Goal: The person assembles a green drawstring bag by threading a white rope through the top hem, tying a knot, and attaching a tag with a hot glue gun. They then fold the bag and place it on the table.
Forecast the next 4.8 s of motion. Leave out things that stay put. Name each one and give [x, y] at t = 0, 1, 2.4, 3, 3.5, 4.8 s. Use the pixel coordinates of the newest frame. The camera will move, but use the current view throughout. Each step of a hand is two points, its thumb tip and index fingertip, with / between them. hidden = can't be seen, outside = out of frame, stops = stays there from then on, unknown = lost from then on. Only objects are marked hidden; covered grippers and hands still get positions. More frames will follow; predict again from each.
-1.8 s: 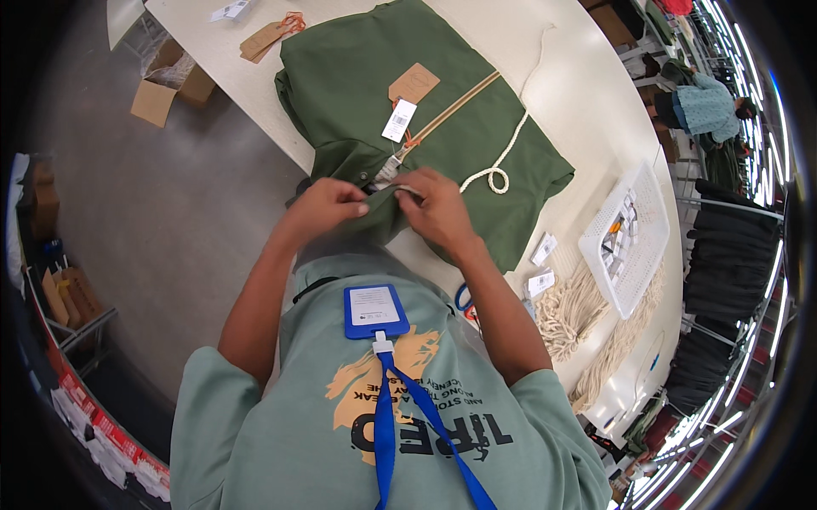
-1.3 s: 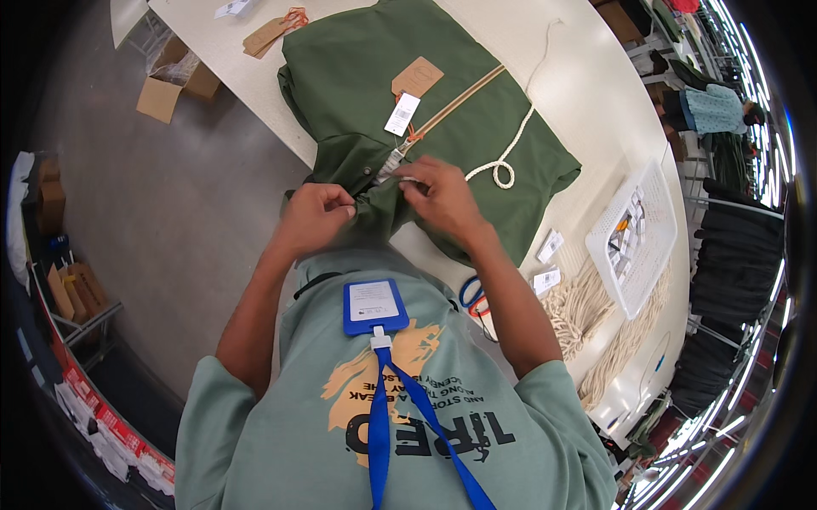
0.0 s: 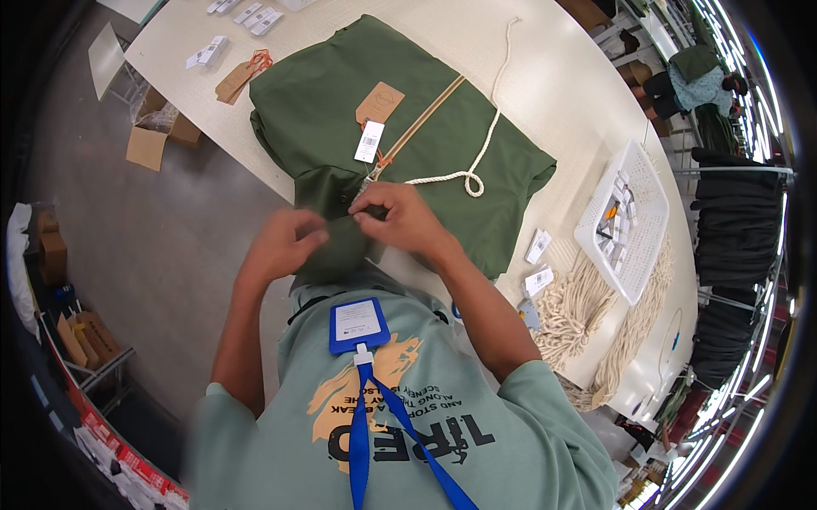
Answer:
green fabric bag with tags: [393, 143] [387, 151] [422, 161] [404, 150] stops
left hand: [323, 235]/[322, 233] [262, 257]/[261, 254] [337, 248]/[345, 244] [295, 229]/[315, 221] [306, 226]/[329, 214] [324, 237]/[338, 224]
right hand: [358, 221]/[353, 212] [415, 181]/[407, 170] [366, 234]/[373, 224] [410, 241]/[422, 238] [401, 247]/[411, 245] [392, 250]/[400, 245]

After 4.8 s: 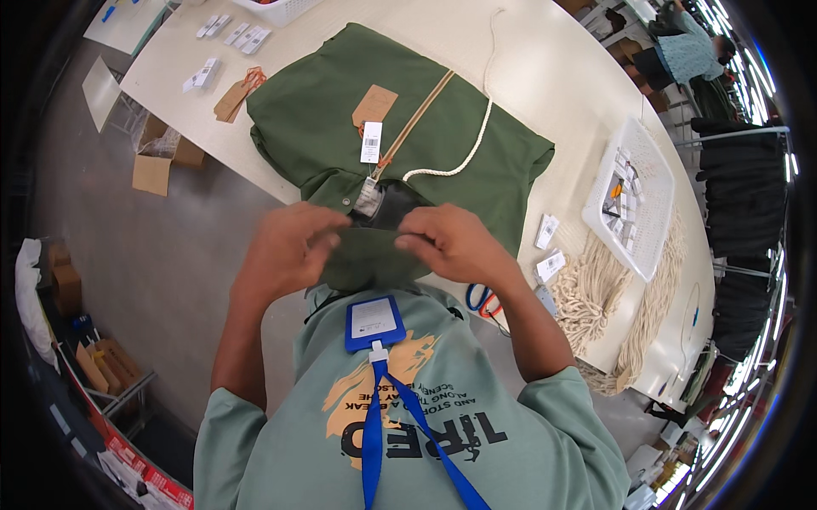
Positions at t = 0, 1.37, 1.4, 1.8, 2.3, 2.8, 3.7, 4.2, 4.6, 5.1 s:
green fabric bag with tags: [396, 147] [439, 149] [440, 150] [440, 152] [437, 152] [432, 151] [416, 149] [404, 142] stops
white drawstring rope: [483, 130] [502, 108] [504, 108] [510, 104] [510, 103] [511, 98] [488, 105] stops
left hand: [331, 238]/[344, 224] [397, 238]/[394, 223] [398, 237]/[395, 224] [394, 231]/[396, 222] [390, 228]/[389, 218] [392, 233]/[419, 182] [343, 205]/[354, 202] [345, 214]/[354, 208] [350, 214]/[358, 207] [326, 201]/[340, 199]
right hand: [398, 243]/[406, 238] [419, 248]/[426, 231] [420, 247]/[427, 232] [413, 239]/[420, 228] [414, 233]/[419, 220] [410, 234]/[413, 225] [422, 244]/[435, 243] [399, 232]/[404, 229] [408, 227]/[414, 226] [429, 252]/[439, 247]

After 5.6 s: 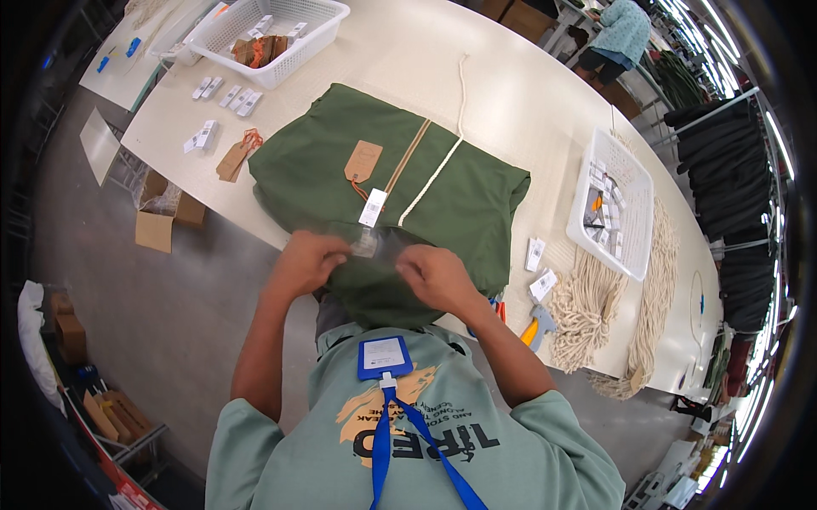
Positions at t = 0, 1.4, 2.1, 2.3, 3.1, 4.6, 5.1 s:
white drawstring rope: [458, 143] [462, 141] [462, 143] [461, 142] [453, 145] [437, 154] [438, 153]
left hand: [337, 257]/[346, 253] [363, 274]/[369, 267] [315, 299]/[301, 296] [299, 309]/[278, 302] [387, 268]/[383, 260] [362, 249]/[374, 254] [368, 251]/[375, 258]
right hand: [400, 268]/[401, 264] [382, 269]/[403, 273] [355, 244]/[374, 258] [352, 232]/[372, 246] [437, 291]/[450, 291] [387, 285]/[388, 288] [376, 268]/[382, 271]

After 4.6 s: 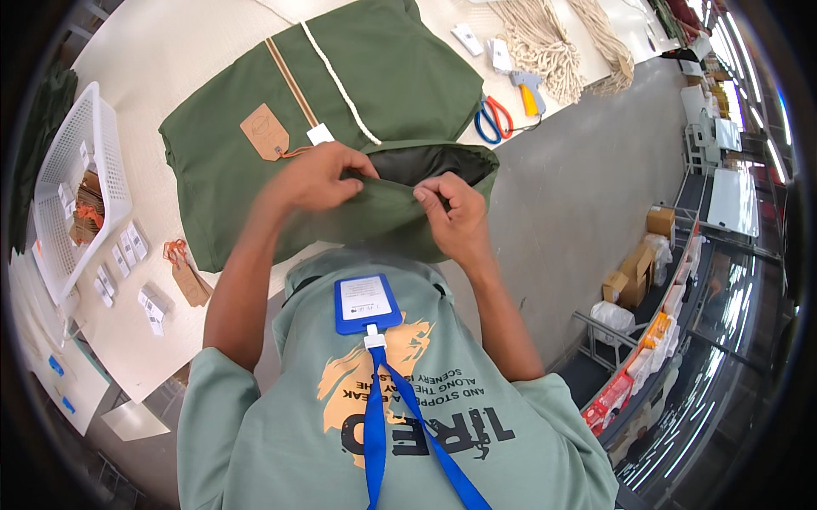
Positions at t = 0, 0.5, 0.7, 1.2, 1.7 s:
left hand: [363, 192]/[373, 182] [368, 187]/[377, 184] [343, 179]/[362, 175] [350, 175]/[354, 173] [355, 176]/[363, 171]
right hand: [420, 192]/[423, 192] [393, 191]/[399, 186] [396, 191]/[402, 190] [403, 191]/[409, 191] [388, 189]/[392, 189]

